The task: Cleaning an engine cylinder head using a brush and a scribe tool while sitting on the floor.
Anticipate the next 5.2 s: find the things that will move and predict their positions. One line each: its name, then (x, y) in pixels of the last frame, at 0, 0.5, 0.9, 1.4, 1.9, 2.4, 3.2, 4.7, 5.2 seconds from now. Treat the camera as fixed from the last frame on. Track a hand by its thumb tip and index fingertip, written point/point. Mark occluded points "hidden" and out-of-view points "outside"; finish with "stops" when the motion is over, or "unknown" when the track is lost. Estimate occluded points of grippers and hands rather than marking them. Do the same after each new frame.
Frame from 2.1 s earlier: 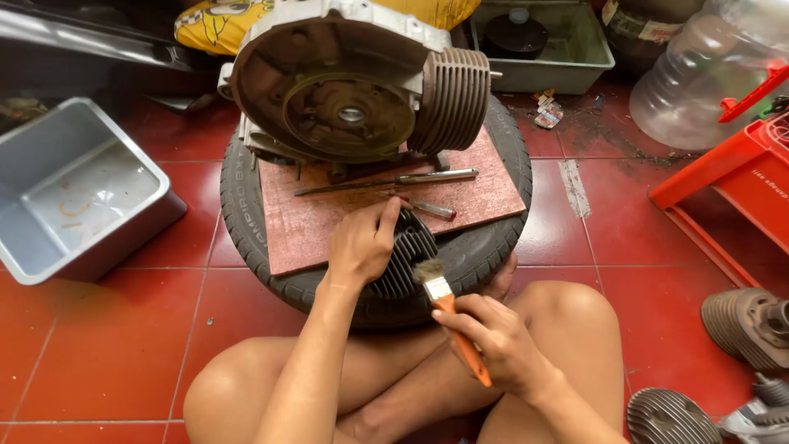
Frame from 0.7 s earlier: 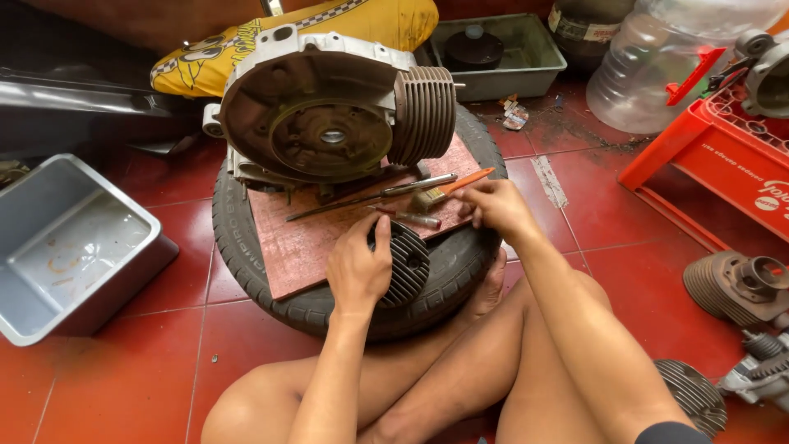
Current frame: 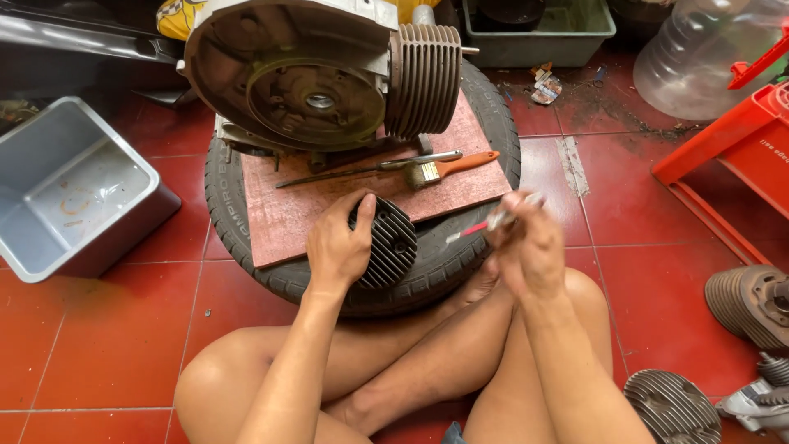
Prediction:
small screwdriver with clear handle and red shaft: (493, 221) (435, 330) (420, 319) (417, 321) (417, 326) (414, 328) (413, 328) (425, 324) (415, 314)
right hand: (511, 198)/(512, 202) (424, 323)/(425, 322) (406, 315)/(415, 309) (405, 318)/(410, 312) (406, 325)/(411, 323) (405, 326)/(407, 323) (405, 326)/(409, 324) (418, 323)/(420, 315) (404, 314)/(406, 303)

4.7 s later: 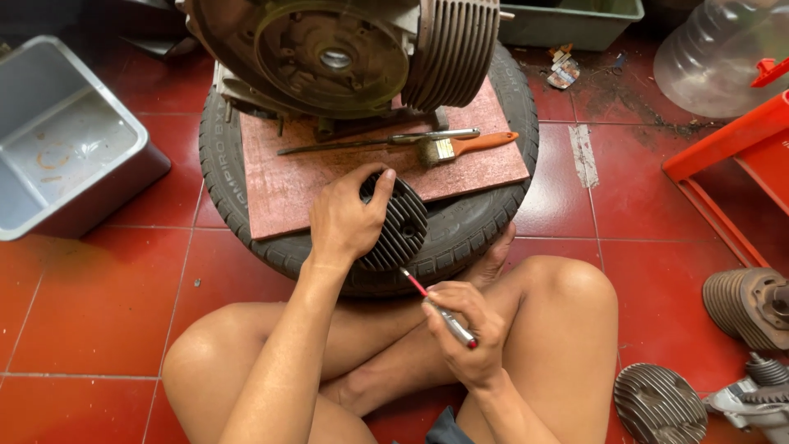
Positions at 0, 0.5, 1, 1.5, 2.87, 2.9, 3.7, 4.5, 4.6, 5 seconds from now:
small screwdriver with clear handle and red shaft: (439, 308) (428, 298) (432, 309) (445, 301) (448, 287) (455, 289) (449, 282) (440, 295) stops
left hand: (392, 171)/(388, 169) (392, 172)/(386, 169) (391, 171)/(387, 170) (392, 171)/(386, 169) (392, 171)/(387, 169) (392, 171)/(387, 169) (393, 172)/(388, 169) (402, 182)/(394, 175) stops
right hand: (427, 307)/(430, 298) (412, 297)/(415, 285) (421, 305)/(422, 299) (433, 298)/(436, 292) (439, 285)/(441, 282) (444, 284)/(445, 284) (435, 282)/(438, 272) (429, 292)/(430, 285) stops

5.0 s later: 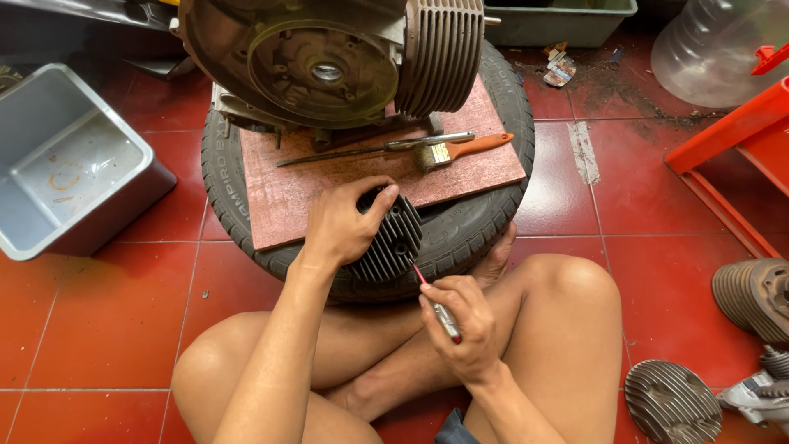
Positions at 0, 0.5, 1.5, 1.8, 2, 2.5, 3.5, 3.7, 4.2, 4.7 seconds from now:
small screwdriver with clear handle and red shaft: (435, 301) (439, 309) (436, 312) (436, 313) (433, 308) (432, 303) (435, 302) (441, 300) (451, 309) (430, 307)
right hand: (424, 300)/(423, 289) (426, 304)/(429, 300) (424, 307)/(425, 303) (424, 308)/(426, 301) (421, 304)/(424, 299) (420, 299)/(422, 290) (424, 300)/(425, 292) (429, 296)/(430, 290) (439, 303)/(440, 301) (416, 303)/(419, 294)

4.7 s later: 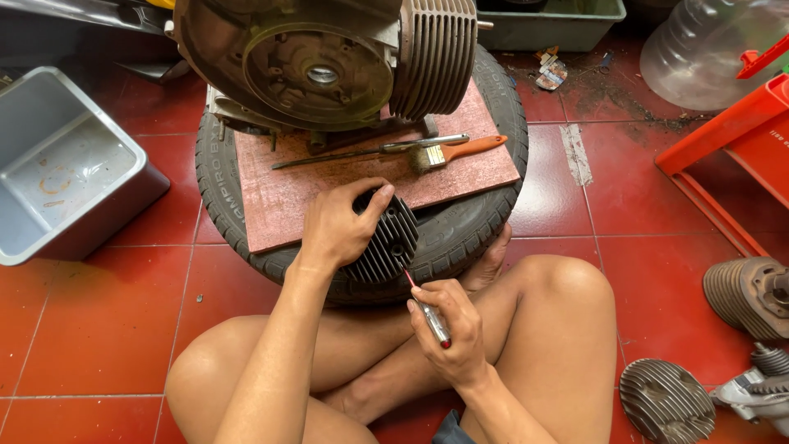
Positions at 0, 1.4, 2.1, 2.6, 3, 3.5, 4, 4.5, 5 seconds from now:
black finned cylinder head: (378, 234) (379, 234) (378, 234) (378, 235) (378, 234) (377, 238) (377, 234) (339, 175) (319, 163)
small screwdriver with clear handle and red shaft: (427, 307) (422, 315) (428, 307) (428, 312) (425, 309) (460, 299) (504, 273) stops
left hand: (391, 187)/(385, 183) (392, 187)/(386, 183) (392, 186)/(386, 183) (391, 187)/(385, 183) (391, 186)/(385, 183) (388, 190)/(371, 170) (406, 242)/(340, 175) (372, 208)/(331, 126) (363, 179)/(269, 115)
right hand: (412, 304)/(416, 295) (408, 310)/(409, 301) (417, 302)/(419, 295) (416, 308)/(416, 301) (410, 303)/(410, 294) (449, 289)/(452, 290) (496, 264)/(498, 261) stops

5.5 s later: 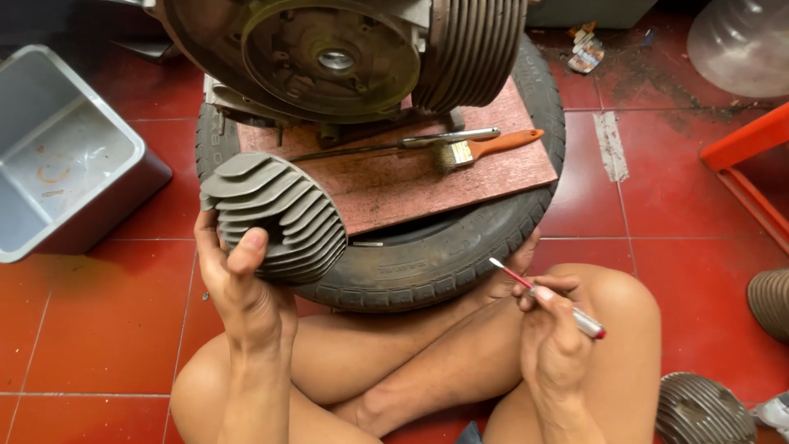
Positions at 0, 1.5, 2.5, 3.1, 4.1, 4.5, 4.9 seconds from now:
black finned cylinder head: (274, 220) (366, 200) (365, 198) (370, 201) (366, 200) (367, 202) (371, 205)
small screwdriver with clear handle and red shaft: (549, 298) (463, 248) (394, 231) (391, 228) (388, 237) (399, 239) (387, 230)
left hand: (254, 235)/(222, 192) (383, 227)/(326, 179) (355, 213)/(329, 180) (363, 221)/(335, 183) (340, 223)/(332, 184) (345, 220)/(335, 184) (354, 220)/(338, 182)
right hand: (543, 292)/(544, 290) (436, 229)/(443, 225) (377, 220)/(386, 221) (375, 219)/(384, 223) (369, 225)/(381, 227) (395, 239)/(404, 236) (380, 233)/(386, 231)

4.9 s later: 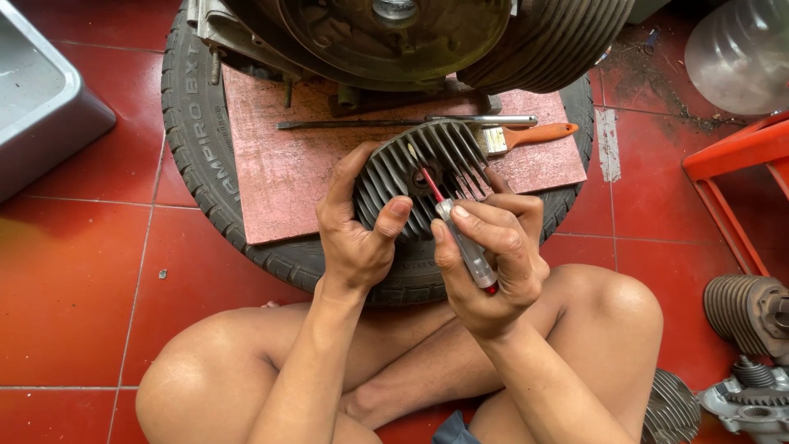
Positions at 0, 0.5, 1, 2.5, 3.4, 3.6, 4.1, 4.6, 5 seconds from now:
small screwdriver with clear handle and red shaft: (452, 220) (454, 223) (464, 234) (474, 234) (471, 234) (456, 208) (460, 219) (468, 240) (476, 238)
right hand: (440, 222)/(455, 223) (443, 224)/(457, 228) (455, 234)/(466, 237) (467, 226)/(476, 233) (459, 230)/(470, 239) (443, 213)/(455, 212) (451, 219)/(460, 218) (459, 232)/(464, 236) (468, 228)/(477, 236)

